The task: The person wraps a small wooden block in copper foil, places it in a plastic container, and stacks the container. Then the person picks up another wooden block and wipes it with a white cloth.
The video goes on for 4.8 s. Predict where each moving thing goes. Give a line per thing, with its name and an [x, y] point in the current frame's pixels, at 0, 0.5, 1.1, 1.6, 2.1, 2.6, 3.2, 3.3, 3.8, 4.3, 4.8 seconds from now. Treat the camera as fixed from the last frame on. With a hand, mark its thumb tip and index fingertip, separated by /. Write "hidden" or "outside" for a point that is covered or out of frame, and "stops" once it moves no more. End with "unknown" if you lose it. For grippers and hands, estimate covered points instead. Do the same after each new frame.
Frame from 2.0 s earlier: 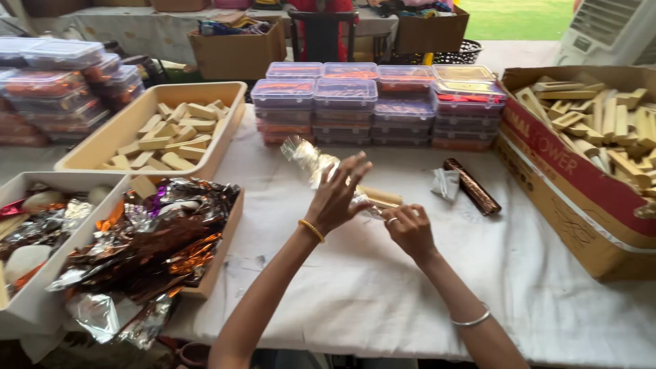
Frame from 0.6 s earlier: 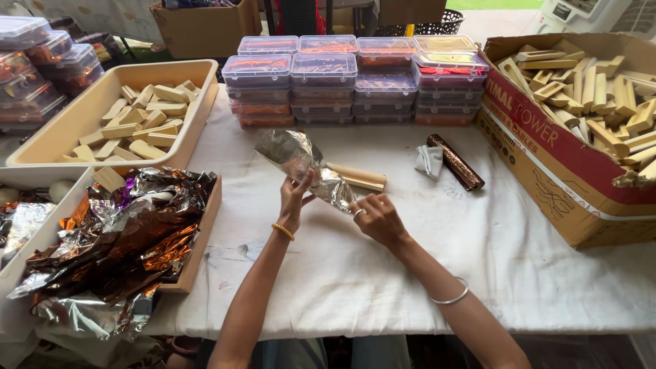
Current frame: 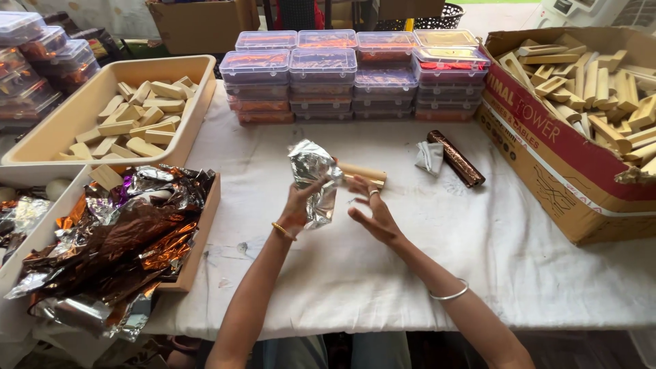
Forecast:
copper and silver foil sheet: [316, 179] [327, 184] [350, 186] [338, 176] [350, 155] [295, 140] [315, 170] [315, 171] [320, 165] [331, 175] [342, 176]
long pale wooden block: [360, 175] [360, 175] [360, 175] [360, 175] [360, 175] [352, 152] [355, 161] [355, 163] [378, 109] [362, 149] [376, 159]
left hand: [322, 178]/[327, 169] [325, 177]/[320, 174] [319, 176]/[270, 155] [340, 191]/[339, 183] [326, 153]/[328, 159] [307, 155]/[299, 153] [298, 162]/[298, 156] [301, 162]/[300, 157] [324, 180]/[307, 170] [332, 176]/[331, 156] [334, 166]/[326, 153]
right hand: [344, 212]/[353, 176] [355, 204]/[351, 200] [369, 194]/[369, 183] [364, 212]/[367, 187] [374, 140]/[378, 137] [350, 176]/[358, 163] [359, 196]/[360, 180] [360, 199]/[361, 183] [381, 157]/[387, 140] [345, 177]/[358, 178] [365, 189]/[375, 189]

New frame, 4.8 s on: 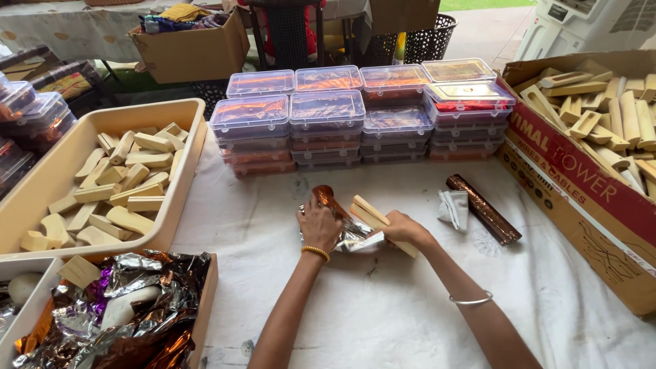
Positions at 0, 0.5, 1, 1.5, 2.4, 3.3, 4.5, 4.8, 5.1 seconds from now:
copper and silver foil sheet: [343, 225] [367, 245] [343, 236] [359, 250] [360, 246] [361, 253] [360, 245] [363, 235] [365, 249]
long pale wooden block: [384, 225] [407, 193] [371, 205] [353, 210] [349, 205] [349, 209] [350, 214] [353, 210] [352, 216]
left hand: [335, 216]/[325, 200] [396, 257]/[382, 222] [379, 246]/[362, 213] [395, 268]/[383, 230] [394, 266]/[380, 228] [396, 265]/[380, 227] [341, 223]/[334, 194] [341, 220]/[334, 206] [342, 224]/[336, 208]
right hand: [371, 240]/[382, 238] [398, 187]/[401, 193] [371, 220]/[374, 200] [360, 222]/[355, 196] [355, 217]/[348, 194] [354, 206]/[353, 192] [357, 227]/[356, 206] [362, 224]/[361, 206] [363, 229]/[365, 207]

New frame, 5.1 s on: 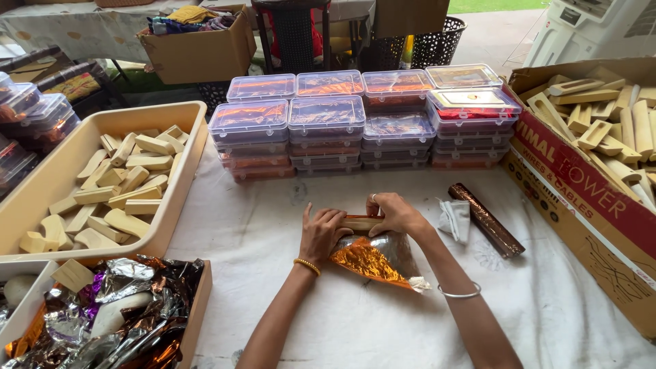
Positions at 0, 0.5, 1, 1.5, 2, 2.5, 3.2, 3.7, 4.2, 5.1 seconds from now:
copper and silver foil sheet: [373, 256] [370, 253] [371, 250] [374, 264] [375, 265] [372, 239] [372, 234] [369, 241] stops
long pale wooden block: [361, 222] [365, 228] [366, 234] [367, 241] [365, 244] hidden hidden hidden hidden hidden
left hand: [350, 230]/[344, 213] [348, 234]/[345, 221] [348, 222]/[341, 221] [349, 236]/[344, 223] [350, 241]/[344, 230] [343, 228]/[348, 225] [336, 236]/[342, 225] [336, 244]/[344, 229] [335, 248]/[344, 230] [341, 251]/[345, 234]
right hand: [371, 236]/[373, 214] [368, 231]/[374, 216] [376, 238]/[376, 221] [369, 246]/[376, 225] [374, 249]/[376, 227] [387, 244]/[380, 226] [389, 237]/[390, 217] [388, 245]/[384, 228] [386, 246]/[384, 228] [386, 248]/[384, 234]

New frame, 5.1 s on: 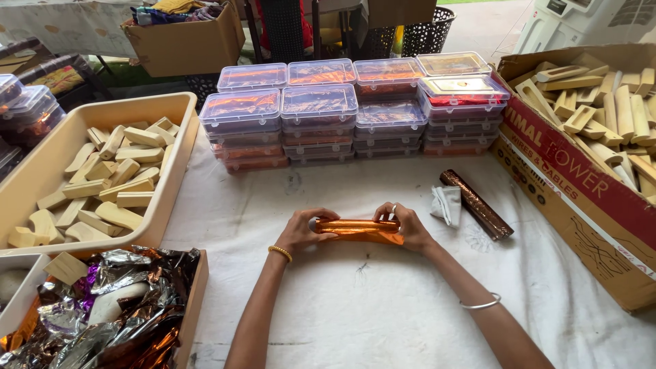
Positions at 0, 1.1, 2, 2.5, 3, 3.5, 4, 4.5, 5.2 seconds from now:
copper and silver foil sheet: [359, 230] [358, 228] [389, 211] [404, 207] [423, 211] [423, 209] [406, 205] [377, 211] [377, 211]
clear plastic hinged container: hidden hidden hidden hidden hidden hidden hidden [466, 289] [308, 230]
left hand: [334, 236]/[337, 219] [341, 237]/[342, 219] [353, 235]/[356, 197] [393, 258]/[394, 214] [394, 249]/[397, 208] [387, 249]/[391, 210] [390, 254]/[390, 214] [346, 227]/[341, 212] [250, 210]/[275, 189]
right hand: [378, 232]/[375, 219] [371, 236]/[376, 219] [390, 233]/[393, 216] [398, 237]/[408, 214] outside outside outside outside/[507, 364] [330, 273]/[341, 220]

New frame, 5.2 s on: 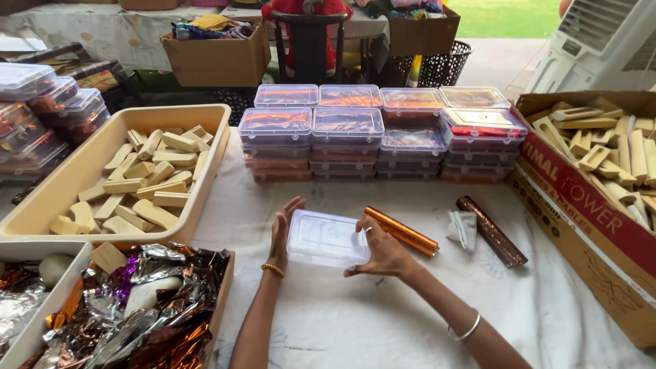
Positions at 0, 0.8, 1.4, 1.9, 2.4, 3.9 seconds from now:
copper and silver foil sheet: [402, 231] [402, 231] [402, 231] [387, 224] [387, 211] [365, 234]
clear plastic hinged container: [328, 239] [340, 245] [314, 220] [316, 221] [351, 237] [366, 247]
left hand: [277, 216]/[298, 199] [300, 265]/[316, 207] [292, 227]/[283, 197] [297, 231]/[285, 200] [327, 263]/[319, 210] [342, 270]/[338, 217]
right hand: [347, 280]/[359, 232] [399, 205]/[388, 218] [397, 224]/[405, 213] [390, 244]/[393, 226] [395, 230]/[400, 210] [371, 249]/[370, 229]

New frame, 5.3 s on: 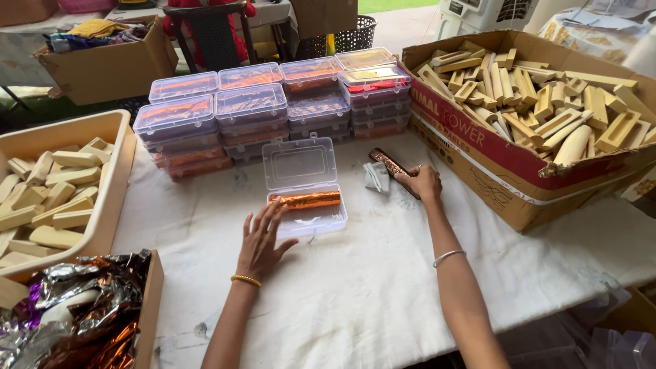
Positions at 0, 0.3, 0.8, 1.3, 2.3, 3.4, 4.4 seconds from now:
dark brown foil-wrapped block: [396, 171] [390, 169] [386, 127] [310, 206] [306, 215] [314, 217] [314, 216]
left hand: [301, 244]/[284, 205] [303, 243]/[290, 218] [294, 233]/[273, 210] [275, 219]/[268, 212] [278, 220]/[268, 208] [274, 225]/[276, 208] [275, 227]/[274, 213]
right hand: [395, 177]/[408, 174] [389, 182]/[408, 168] [386, 146]/[405, 130] [323, 213]/[329, 192] [319, 223]/[323, 204] [346, 208]/[341, 193] [346, 202]/[354, 168]

